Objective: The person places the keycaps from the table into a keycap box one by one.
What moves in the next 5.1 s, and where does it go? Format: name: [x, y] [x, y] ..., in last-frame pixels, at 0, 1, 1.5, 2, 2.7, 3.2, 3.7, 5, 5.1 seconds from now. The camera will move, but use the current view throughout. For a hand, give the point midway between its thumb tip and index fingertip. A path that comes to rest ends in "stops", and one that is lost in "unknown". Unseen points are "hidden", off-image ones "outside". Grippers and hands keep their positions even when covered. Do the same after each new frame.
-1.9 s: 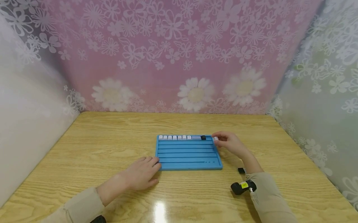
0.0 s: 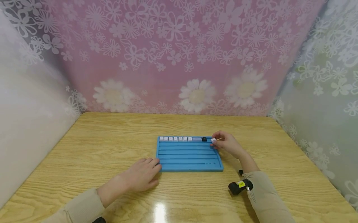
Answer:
right hand: [216, 139] [216, 135] [215, 136] [216, 137] [212, 138] [211, 139] [211, 139] [243, 144] [246, 147]

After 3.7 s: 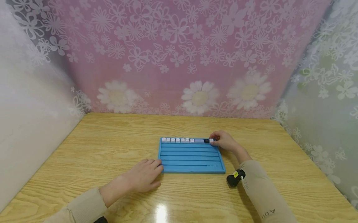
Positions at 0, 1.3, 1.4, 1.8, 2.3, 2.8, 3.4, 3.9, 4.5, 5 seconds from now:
black keycap: [245, 175] [245, 175] [245, 175] [245, 175] [245, 175] [244, 173] [242, 161] [234, 156] [226, 154] [220, 154]
right hand: [214, 140] [246, 146] [249, 149] [249, 160] [246, 172] [245, 173] [242, 161] [234, 156] [227, 153] [222, 154]

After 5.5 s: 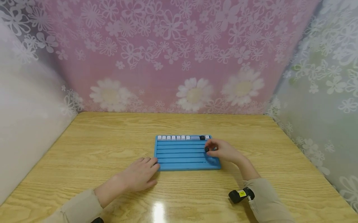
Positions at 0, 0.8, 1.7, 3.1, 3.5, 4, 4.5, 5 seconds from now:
black keycap: [206, 149] [195, 148] [177, 147] [164, 143] [162, 142] stops
right hand: [209, 150] [198, 149] [180, 148] [167, 144] [165, 143] stops

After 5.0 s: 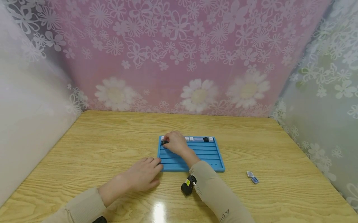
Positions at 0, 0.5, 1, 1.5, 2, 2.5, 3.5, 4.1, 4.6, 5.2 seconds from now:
right hand: [168, 143] [167, 143] [168, 143] [167, 143] [170, 140] [183, 139] [233, 149] [250, 168] [251, 175] [249, 174]

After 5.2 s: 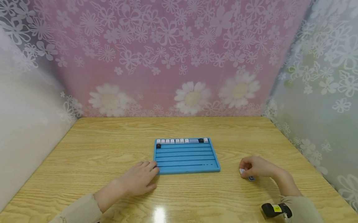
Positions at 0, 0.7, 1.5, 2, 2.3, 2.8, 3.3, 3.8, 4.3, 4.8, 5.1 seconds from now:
white keycap: [242, 171] [240, 164] [230, 158] [222, 155] [217, 155] [209, 154] [205, 154] [196, 153] [190, 152] [184, 153] [180, 153]
right hand: [243, 172] [241, 164] [232, 159] [224, 156] [219, 156] [211, 155] [207, 154] [198, 153] [192, 153] [187, 152] [183, 152]

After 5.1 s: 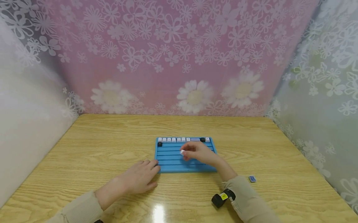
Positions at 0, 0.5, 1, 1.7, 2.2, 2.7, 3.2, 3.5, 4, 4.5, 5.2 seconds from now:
white keycap: [182, 152] [179, 148] [174, 147] [171, 144] [167, 143] [167, 144] [166, 144] stops
right hand: [185, 151] [181, 146] [178, 144] [174, 143] [170, 144] stops

